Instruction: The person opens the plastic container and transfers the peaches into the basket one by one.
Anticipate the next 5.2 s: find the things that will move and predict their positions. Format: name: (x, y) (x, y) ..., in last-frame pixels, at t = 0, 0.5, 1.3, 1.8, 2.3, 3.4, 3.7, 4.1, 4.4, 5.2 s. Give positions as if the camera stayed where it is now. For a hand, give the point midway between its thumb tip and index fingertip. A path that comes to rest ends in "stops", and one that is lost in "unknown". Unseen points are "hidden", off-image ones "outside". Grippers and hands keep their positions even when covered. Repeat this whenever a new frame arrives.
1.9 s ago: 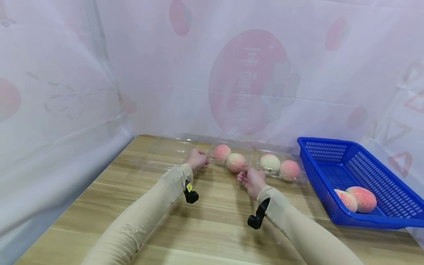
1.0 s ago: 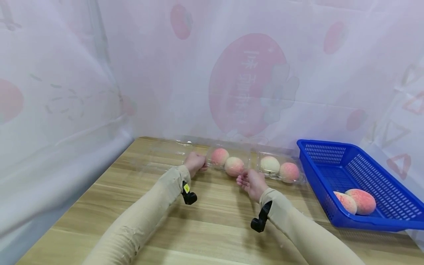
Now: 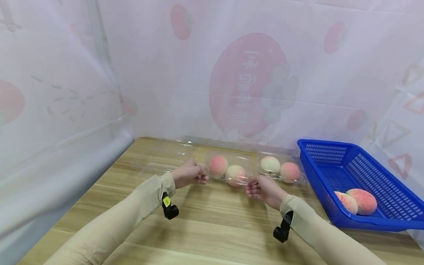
clear plastic clamshell container: (229, 170) (228, 176) (232, 188) (231, 193) (231, 198) (228, 202) stops
pale yellow peach with pink blush: (236, 175) (237, 182) (243, 194) (242, 198) (241, 204) (237, 205) stops
pink peach: (218, 166) (217, 173) (220, 185) (220, 190) (219, 194) (215, 199) stops
left hand: (201, 175) (199, 182) (200, 197) (199, 202) (197, 206) (193, 211) (194, 211) (193, 210) (193, 207) (196, 204)
right hand: (242, 182) (244, 189) (251, 203) (251, 207) (251, 214) (248, 221) (249, 220) (251, 218) (255, 206) (219, 207)

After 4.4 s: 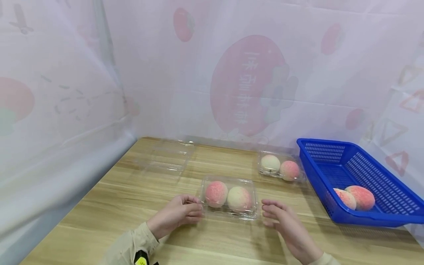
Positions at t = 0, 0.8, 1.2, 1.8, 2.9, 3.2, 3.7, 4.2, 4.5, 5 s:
right hand: (257, 202) (221, 203) (219, 205) (220, 204) (223, 205) (221, 204) stops

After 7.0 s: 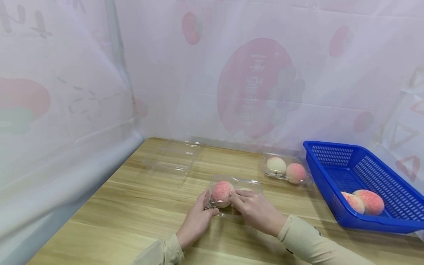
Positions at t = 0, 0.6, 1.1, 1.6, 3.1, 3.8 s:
right hand: (227, 202) (228, 198) (229, 199) (229, 200) (231, 175) (234, 150)

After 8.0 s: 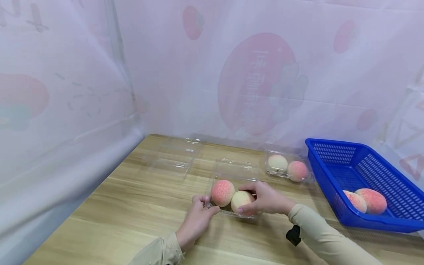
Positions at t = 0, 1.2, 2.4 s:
pale yellow peach with pink blush: (243, 202) (243, 203) (249, 192)
right hand: (232, 200) (231, 200) (239, 186)

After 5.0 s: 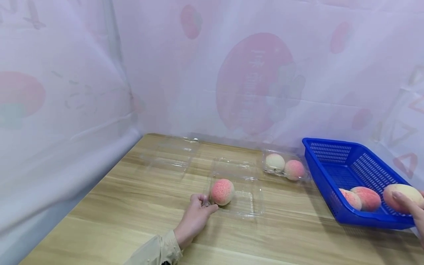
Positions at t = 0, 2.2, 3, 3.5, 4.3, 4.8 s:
pale yellow peach with pink blush: (403, 199) (388, 204) stops
right hand: (397, 186) (392, 191) (345, 180) (283, 182) (231, 183) (220, 183)

